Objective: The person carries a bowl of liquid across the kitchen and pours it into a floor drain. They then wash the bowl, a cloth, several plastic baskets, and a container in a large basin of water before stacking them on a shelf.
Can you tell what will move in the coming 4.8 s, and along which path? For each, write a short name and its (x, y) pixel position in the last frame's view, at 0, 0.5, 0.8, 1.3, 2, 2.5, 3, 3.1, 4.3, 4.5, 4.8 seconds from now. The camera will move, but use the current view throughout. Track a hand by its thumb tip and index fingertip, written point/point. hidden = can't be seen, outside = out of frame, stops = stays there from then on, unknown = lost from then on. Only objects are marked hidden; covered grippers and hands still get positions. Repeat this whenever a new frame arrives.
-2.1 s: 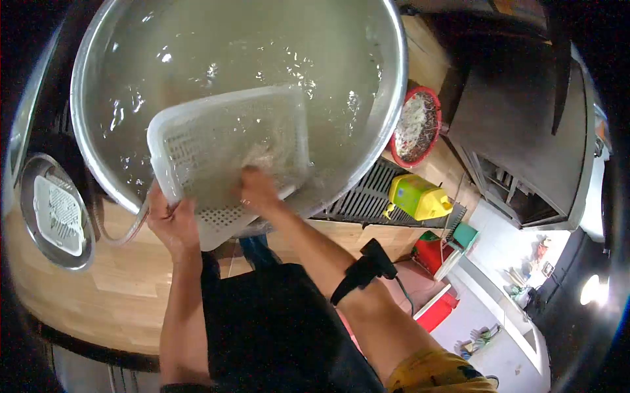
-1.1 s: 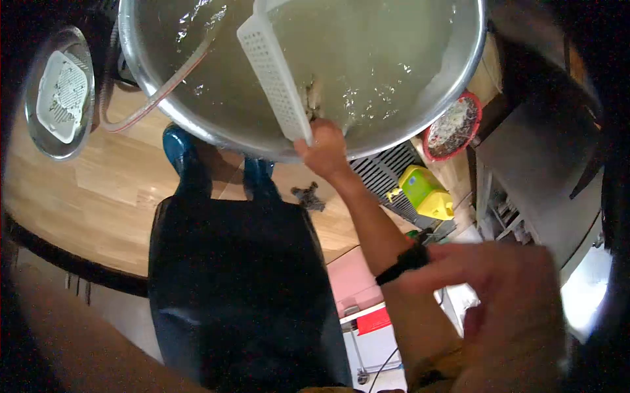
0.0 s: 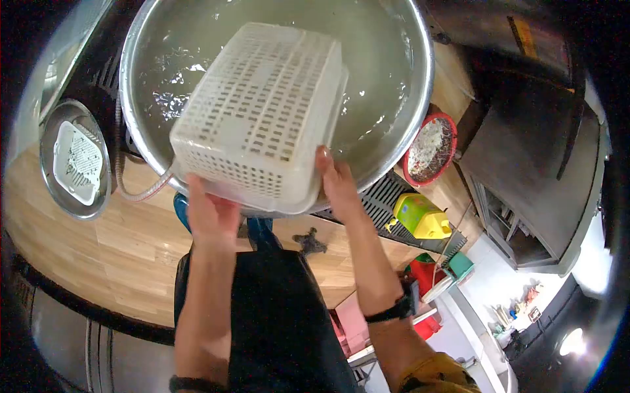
white rectangular plastic basket: (261, 116) (235, 138) (210, 150) (198, 162) (217, 162) (287, 90) (276, 84) (276, 93) hidden hidden hidden
beige washing cloth: hidden (315, 152) (249, 114) (235, 157) (249, 104) (304, 149) (328, 171) (332, 172) (295, 185) stops
left hand: (192, 171)/(210, 154) (164, 165)/(179, 153) (153, 171)/(167, 161) (136, 164)/(156, 166) (173, 176)/(179, 180) (257, 197)/(260, 177) (279, 154)/(283, 142) (284, 166)/(292, 151) (63, 186)/(62, 182) (86, 185)/(92, 184) (91, 184)/(96, 182)
right hand: (325, 155)/(323, 153) (327, 150)/(321, 146) (232, 129)/(238, 122) (235, 180)/(238, 167) (229, 144)/(230, 126) (333, 148)/(334, 145) (328, 182)/(331, 172) (331, 182)/(334, 169) (299, 194)/(305, 188) (299, 191)/(304, 185) (294, 189)/(300, 176)

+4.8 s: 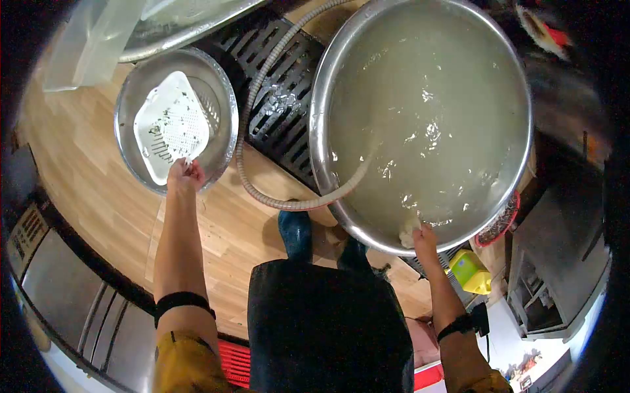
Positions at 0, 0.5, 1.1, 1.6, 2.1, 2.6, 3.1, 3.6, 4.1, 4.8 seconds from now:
beige washing cloth: (411, 233) (423, 223) (423, 223) (423, 223) (423, 223) (452, 241) (463, 255) (453, 221) (408, 161) (410, 183)
white square plastic colander: (171, 128) (242, 183) (452, 171) (419, 152) (409, 123) (416, 129) (451, 86) (393, 150) (393, 204) (397, 186)
left hand: (184, 159)/(190, 158) (226, 281)/(214, 265) (455, 243)/(446, 238) (428, 191)/(417, 185) (415, 175)/(410, 160) (438, 179)/(426, 155) (466, 180)/(462, 152) (404, 187)/(399, 159) (405, 220)/(400, 191) (404, 211)/(404, 178)
right hand: (413, 234)/(418, 223) (351, 320)/(373, 288) (448, 233)/(454, 222) (415, 199)/(421, 183) (454, 221)/(462, 211) (461, 248)/(459, 245) (470, 261)/(473, 252) (461, 222)/(460, 213) (408, 190)/(406, 180) (405, 214)/(406, 202)

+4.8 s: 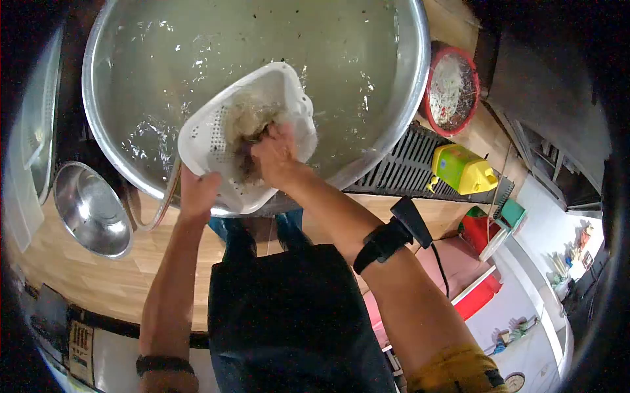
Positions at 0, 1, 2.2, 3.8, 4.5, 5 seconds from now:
beige washing cloth: (248, 128) (241, 140) (233, 92) (351, 156) (334, 129) (310, 132)
white square plastic colander: (246, 138) (242, 131) (250, 176) (257, 137) (260, 143) (209, 183)
left hand: (215, 175)/(204, 140) (209, 171)/(183, 129) (219, 179)/(206, 137) (251, 181)/(255, 145) (254, 187)/(267, 169) (140, 186)/(157, 173)
right hand: (260, 163)/(256, 150) (247, 169)/(235, 161) (245, 115)/(236, 97) (371, 159)/(359, 142) (345, 119)/(340, 117) (301, 128)/(300, 122)

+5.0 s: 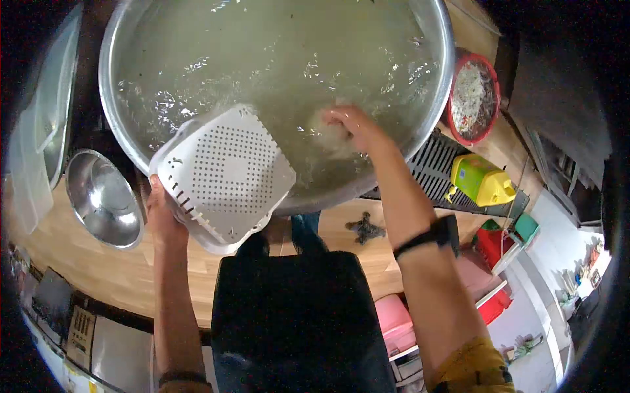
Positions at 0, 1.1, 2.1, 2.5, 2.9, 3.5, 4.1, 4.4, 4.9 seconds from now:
beige washing cloth: (333, 133) (244, 130) (363, 169) (345, 139) (293, 129) (313, 172) (307, 79) (260, 109) (345, 186)
white square plastic colander: (226, 179) (229, 190) (276, 175) (255, 154) (270, 159) (259, 139) (270, 121) (294, 127) (287, 92)
left hand: (154, 177)/(172, 165) (195, 182)/(198, 192) (224, 200)/(216, 169) (216, 177)/(199, 137) (229, 177)/(216, 125) (212, 161)/(205, 130) (232, 145)/(235, 137) (245, 145)/(244, 131) (238, 109)/(226, 86)
right hand: (324, 128)/(323, 122) (249, 142)/(253, 103) (349, 142)/(346, 135) (343, 135)/(345, 122) (299, 159)/(288, 146) (328, 170)/(326, 164) (303, 103)/(306, 90) (247, 126)/(252, 123) (346, 199)/(347, 180)

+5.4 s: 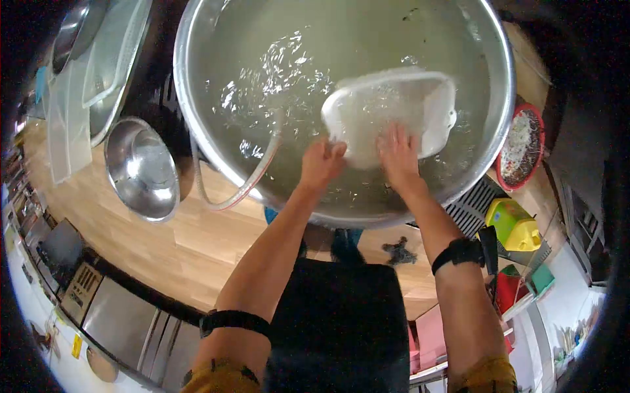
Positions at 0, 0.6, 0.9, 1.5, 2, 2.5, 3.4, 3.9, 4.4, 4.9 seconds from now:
white square plastic colander: (390, 116) (536, 185) (476, 263) (50, 74) (98, 32) (100, 39) (115, 41) (114, 46) (113, 53) (111, 50)
left hand: (341, 150)/(335, 144) (163, 269)/(170, 252) (115, 240)/(121, 229) (55, 206)/(58, 200) (81, 193)/(86, 188) (72, 174)/(78, 168) (107, 88)/(111, 81) (106, 92)/(111, 81) (105, 96)/(114, 88) (106, 96)/(109, 86)
right hand: (387, 158)/(381, 139) (602, 195)/(585, 161) (497, 223)/(489, 196) (50, 120)/(54, 108) (107, 73)/(97, 59) (106, 70)/(104, 64) (112, 77)/(117, 69) (114, 78)/(117, 79) (109, 89)/(111, 88) (108, 88)/(110, 91)

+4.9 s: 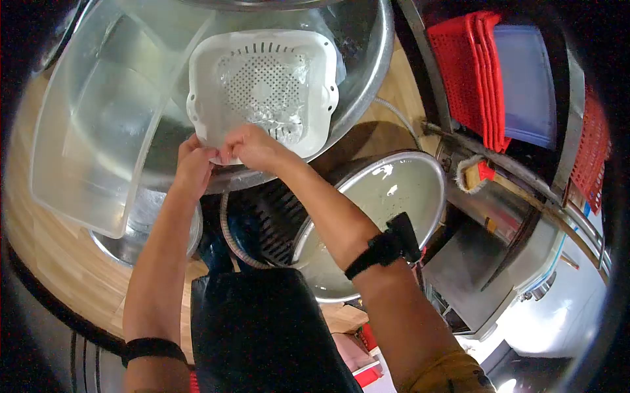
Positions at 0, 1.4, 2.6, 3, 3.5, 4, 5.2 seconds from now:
white rectangular plastic basket: (264, 69) (261, 77) (312, 219) (198, 269) (197, 258) (154, 295) (367, 240)
white square plastic colander: (263, 94) (236, 97) (226, 264) (150, 296) (160, 298) (134, 337) (360, 197)
bluish-white rectangular plastic basket: hidden hidden hidden outside (132, 42) hidden (577, 212)
left hand: (217, 150)/(220, 132) (206, 134)/(203, 128) (205, 334)/(221, 311) (187, 347)/(197, 333) (174, 351)/(186, 336) (163, 391)/(162, 363) (313, 198)/(319, 146)
right hand: (233, 149)/(227, 151) (292, 81)/(317, 50) (339, 58)/(328, 62) (207, 50)/(217, 30) (209, 93)/(206, 83) (402, 120)/(377, 103) (426, 235)/(403, 221)

